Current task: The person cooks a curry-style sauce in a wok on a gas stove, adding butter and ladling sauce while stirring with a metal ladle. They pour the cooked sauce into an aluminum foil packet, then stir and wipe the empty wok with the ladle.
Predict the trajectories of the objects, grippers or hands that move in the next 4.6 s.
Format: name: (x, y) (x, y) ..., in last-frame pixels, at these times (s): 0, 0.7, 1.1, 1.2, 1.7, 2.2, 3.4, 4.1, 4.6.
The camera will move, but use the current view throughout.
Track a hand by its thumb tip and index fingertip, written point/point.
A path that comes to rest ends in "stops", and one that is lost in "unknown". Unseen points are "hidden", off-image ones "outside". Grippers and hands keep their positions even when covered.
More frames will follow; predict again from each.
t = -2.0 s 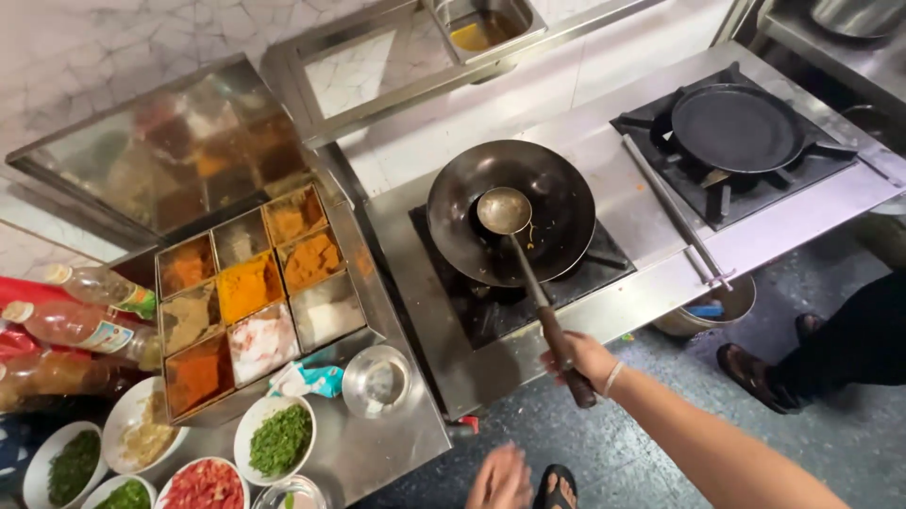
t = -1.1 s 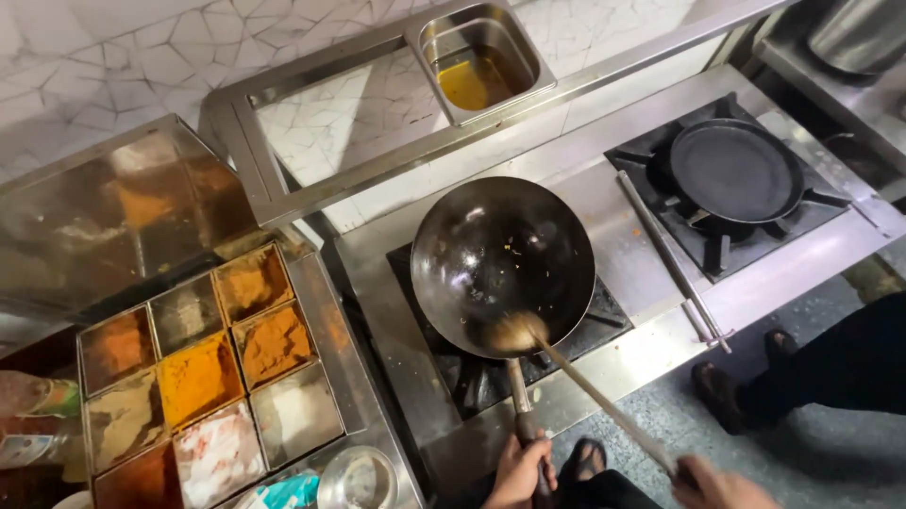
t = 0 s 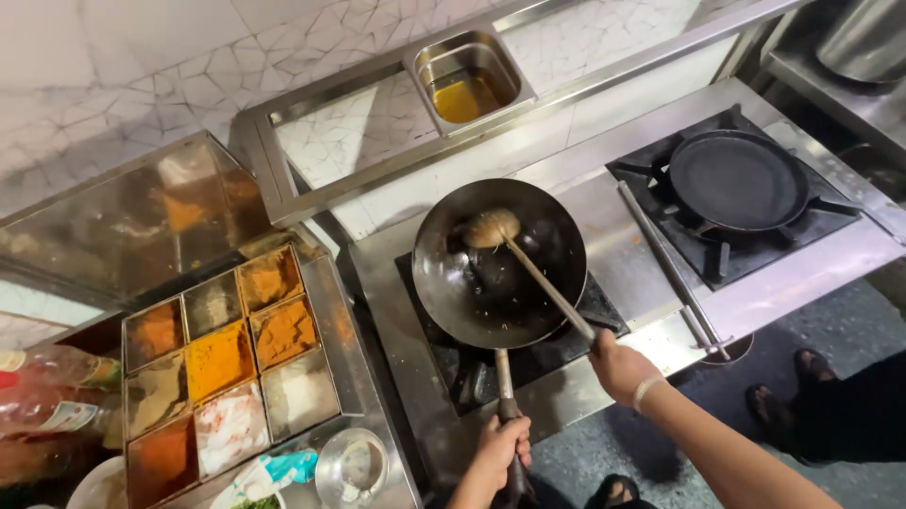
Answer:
black wok with wooden handle: (500, 264) (539, 265) (520, 273) (507, 271) (502, 263) (504, 269) (498, 270) (502, 272) (495, 268)
long metal ladle with wooden handle: (545, 286) (623, 351) (615, 354) (644, 355) (614, 153) (541, 142) (517, 125) (642, 269) (579, 315)
left hand: (529, 419)/(521, 418) (584, 505)/(560, 496) (561, 500)/(542, 488) (542, 477)/(526, 470) (534, 408)/(532, 408) (547, 412)/(546, 412) (571, 423)/(565, 408) (581, 430)/(578, 419) (571, 431)/(568, 421)
right hand: (597, 364)/(608, 354) (709, 439)/(709, 413) (706, 440)/(708, 420) (725, 457)/(723, 432) (676, 252)/(635, 226) (567, 200)/(551, 197) (537, 179)/(530, 177) (776, 334)/(723, 328) (634, 408)/(614, 383)

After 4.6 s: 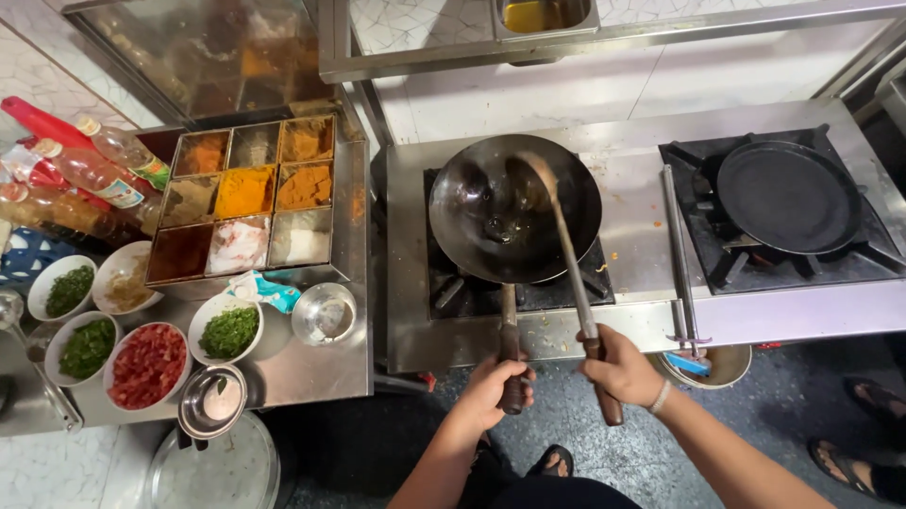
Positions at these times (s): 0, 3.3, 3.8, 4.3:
black wok with wooden handle: (514, 211) (512, 221) (520, 218) (541, 203)
long metal ladle with wooden handle: (573, 276) (534, 287) (556, 248) (591, 249)
long steel gas lighter rod: (679, 259) (655, 253) stops
right hand: (584, 364)/(577, 339) (651, 355)/(675, 338) (587, 320)/(586, 313) (650, 301)/(639, 262)

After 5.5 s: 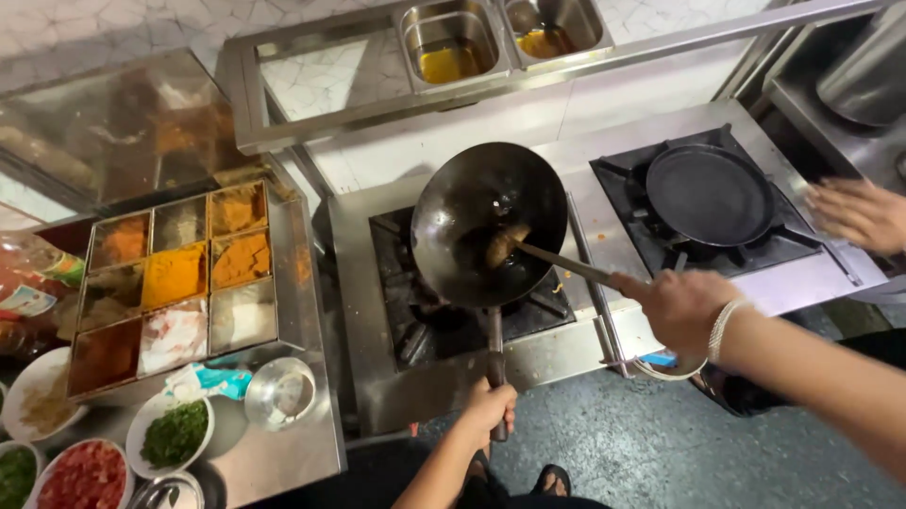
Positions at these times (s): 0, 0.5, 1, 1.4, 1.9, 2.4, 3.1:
black wok with wooden handle: (490, 226) (473, 245) (437, 240) (448, 224) (470, 223) (479, 259) (445, 228)
long metal ladle with wooden handle: (573, 266) (539, 249) (519, 314) (511, 296) (544, 302) (528, 297) (548, 331)
left hand: (513, 391)/(507, 391) (436, 339)/(431, 344) (442, 403)/(422, 392) (481, 383)/(468, 377) (500, 389)/(491, 386) (460, 392)/(469, 389) (440, 393)/(419, 382)
right hand: (657, 305)/(617, 264) (600, 297)/(585, 263) (575, 387)/(565, 345) (575, 359)/(559, 324) (612, 355)/(594, 308) (603, 333)/(583, 302) (611, 406)/(593, 363)

